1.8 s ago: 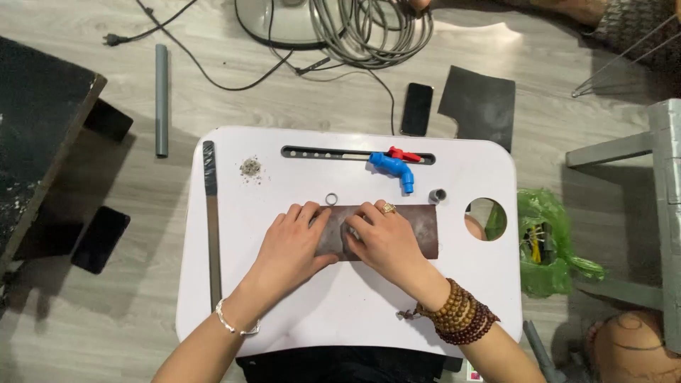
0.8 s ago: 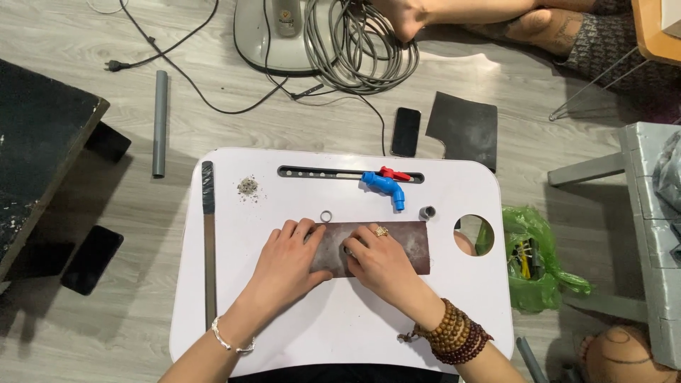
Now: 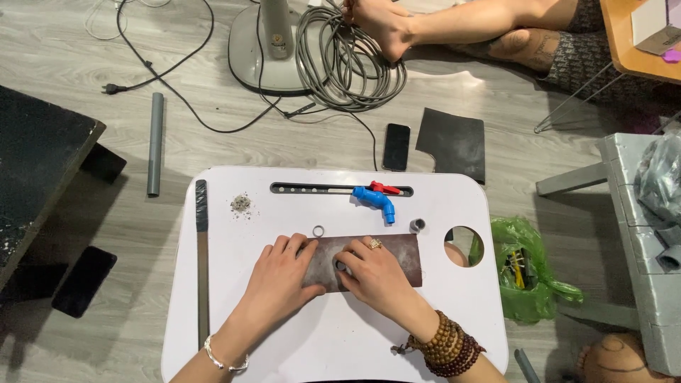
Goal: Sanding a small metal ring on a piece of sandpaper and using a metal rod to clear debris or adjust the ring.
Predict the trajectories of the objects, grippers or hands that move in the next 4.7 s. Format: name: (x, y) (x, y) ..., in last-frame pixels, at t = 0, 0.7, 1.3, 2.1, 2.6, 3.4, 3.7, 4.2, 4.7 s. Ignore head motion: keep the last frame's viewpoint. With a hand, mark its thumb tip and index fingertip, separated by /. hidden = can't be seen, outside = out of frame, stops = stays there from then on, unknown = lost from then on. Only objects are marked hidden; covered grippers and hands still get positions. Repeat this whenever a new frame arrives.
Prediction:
right hand: (342, 273)/(337, 261) (340, 275)/(337, 260) (340, 275)/(337, 259) (340, 275)/(336, 259) (347, 268)/(342, 248) (515, 121)/(532, 71) (506, 123)/(526, 74) (508, 126)/(523, 76) (394, 196)/(389, 174)

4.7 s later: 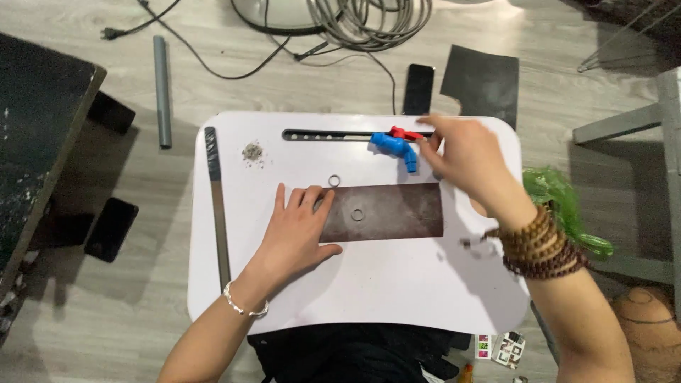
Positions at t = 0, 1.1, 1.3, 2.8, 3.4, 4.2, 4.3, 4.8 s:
left hand: (339, 253)/(329, 193) (338, 235)/(334, 192) (339, 237)/(335, 194) (339, 242)/(334, 197) (332, 242)/(330, 200) stops
right hand: (424, 146)/(419, 121) (370, 209)/(365, 198) (369, 212)/(367, 201) (361, 232)/(359, 218) (360, 214)/(359, 203) (363, 213)/(361, 203) (356, 214)/(352, 203) (354, 227)/(353, 216)

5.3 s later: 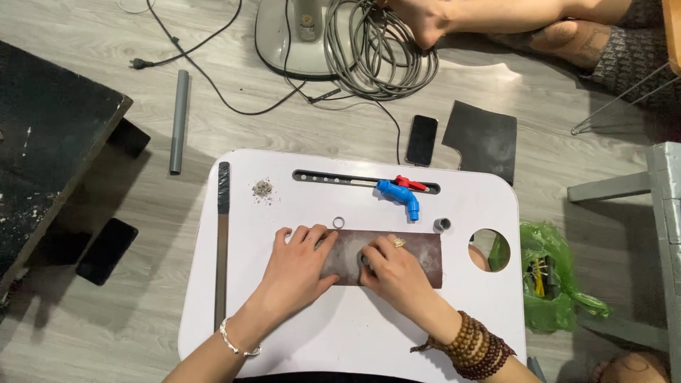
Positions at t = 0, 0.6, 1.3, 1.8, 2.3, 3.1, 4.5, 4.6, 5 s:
small gray ring: (366, 260) (356, 250) (362, 263) (368, 259) (362, 251) (363, 256) (349, 262) (353, 272) (352, 272)
right hand: (367, 267)/(364, 254) (357, 257)/(353, 244) (362, 273)/(360, 259) (367, 268)/(366, 253) (362, 259)/(360, 246) (363, 264)/(359, 250) (349, 267)/(347, 256) (354, 278)/(352, 269) (355, 277)/(352, 267)

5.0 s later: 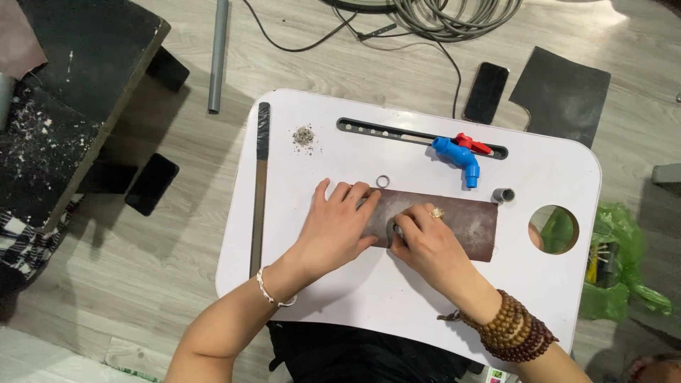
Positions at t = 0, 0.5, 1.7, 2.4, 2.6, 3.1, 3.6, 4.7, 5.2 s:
right hand: (400, 234)/(398, 224) (402, 235)/(402, 224) (400, 246)/(396, 233) (401, 227)/(399, 209) (398, 245)/(394, 230) (408, 238)/(407, 224) (407, 225)/(409, 217) (405, 231)/(403, 215) (401, 235)/(402, 221)

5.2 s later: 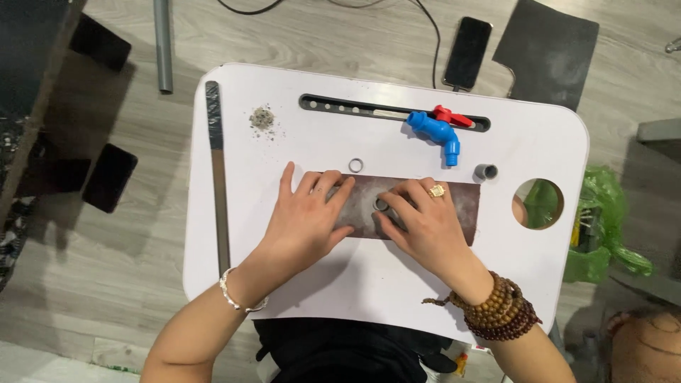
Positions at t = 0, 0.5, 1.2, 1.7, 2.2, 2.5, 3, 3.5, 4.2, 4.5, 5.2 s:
small gray ring: (381, 204) (376, 221) (383, 225) (390, 214) (389, 205) (388, 212) (382, 209) (385, 208) (390, 212) (401, 215) (407, 221)
right hand: (379, 211)/(379, 196) (374, 229)/(373, 215) (382, 234)/(387, 224) (384, 216)/(390, 205) (387, 201)/(383, 190) (385, 216)/(386, 205) (387, 215)/(387, 198) (393, 220)/(383, 202) (396, 219)/(396, 208) (401, 225)/(409, 216) (409, 230)/(412, 218)

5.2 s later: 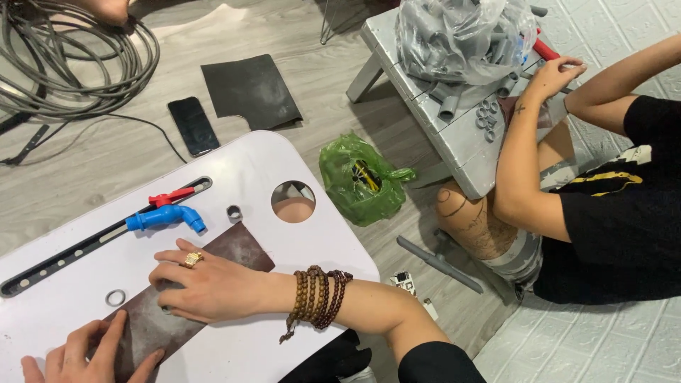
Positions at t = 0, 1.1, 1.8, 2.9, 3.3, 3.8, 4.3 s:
small gray ring: (167, 306) (164, 310) (162, 310) (143, 317) (134, 325) stops
left hand: (159, 364)/(118, 317) (161, 358)/(119, 320) (164, 348)/(121, 315) (137, 359)/(96, 322) (134, 363)/(97, 329) stops
right hand: (175, 311)/(170, 300) (172, 313)/(168, 303) (169, 311)/(166, 304) (138, 329)/(147, 311) (138, 333)/(123, 317) (134, 333)/(146, 316) (136, 331)/(135, 323)

